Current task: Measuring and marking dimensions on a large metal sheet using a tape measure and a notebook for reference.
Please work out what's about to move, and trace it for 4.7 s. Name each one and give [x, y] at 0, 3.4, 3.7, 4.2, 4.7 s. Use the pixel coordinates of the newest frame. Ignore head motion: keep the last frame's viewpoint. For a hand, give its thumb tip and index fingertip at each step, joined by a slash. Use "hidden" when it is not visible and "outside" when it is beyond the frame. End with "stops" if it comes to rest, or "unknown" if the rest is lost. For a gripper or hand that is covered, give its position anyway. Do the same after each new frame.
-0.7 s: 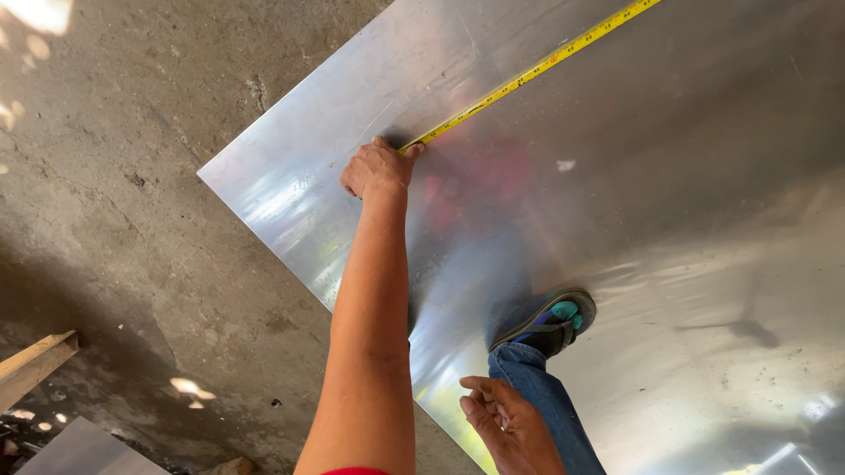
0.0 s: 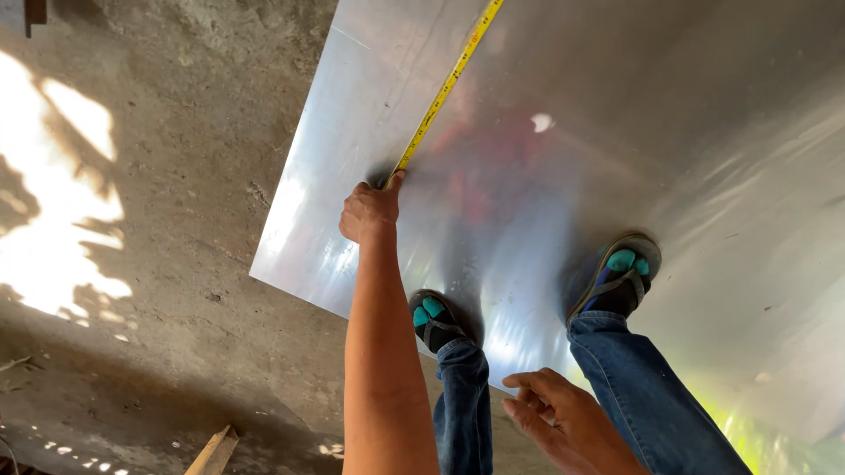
yellow tape measure: [385, 182] hidden hidden outside outside
thin metal scriber: [510, 392] hidden hidden hidden outside

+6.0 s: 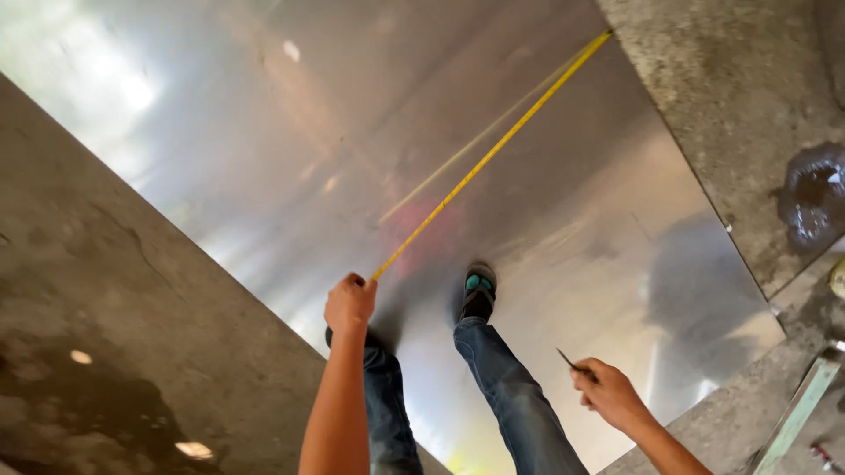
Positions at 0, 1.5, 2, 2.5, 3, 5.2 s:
yellow tape measure: [362, 284] [310, 265] [310, 264] [310, 264] [308, 265] hidden
thin metal scriber: [576, 365] [385, 228] [381, 229] [381, 228] [384, 231] hidden
left hand: [370, 281]/[363, 285] [328, 261]/[308, 270] stops
right hand: [572, 373]/[572, 376] [381, 230]/[383, 227] [378, 230]/[380, 230] [377, 230]/[380, 230] [382, 232]/[387, 234] unknown

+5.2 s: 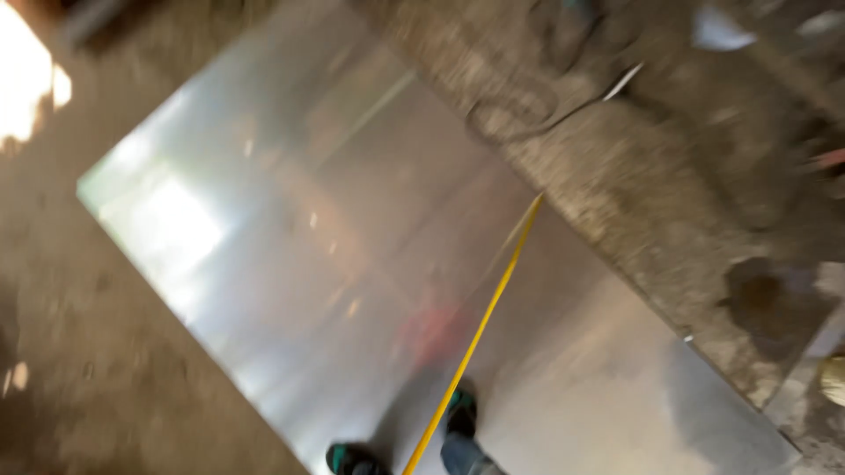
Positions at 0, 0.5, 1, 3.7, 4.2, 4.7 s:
yellow tape measure: hidden [450, 346] [595, 195] hidden hidden hidden

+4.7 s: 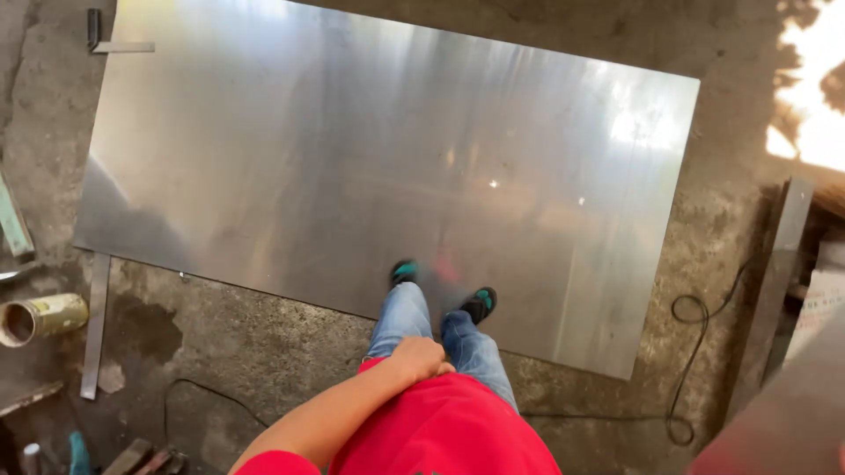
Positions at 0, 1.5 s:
left hand: [452, 375]/[432, 368] [496, 173]/[523, 166]

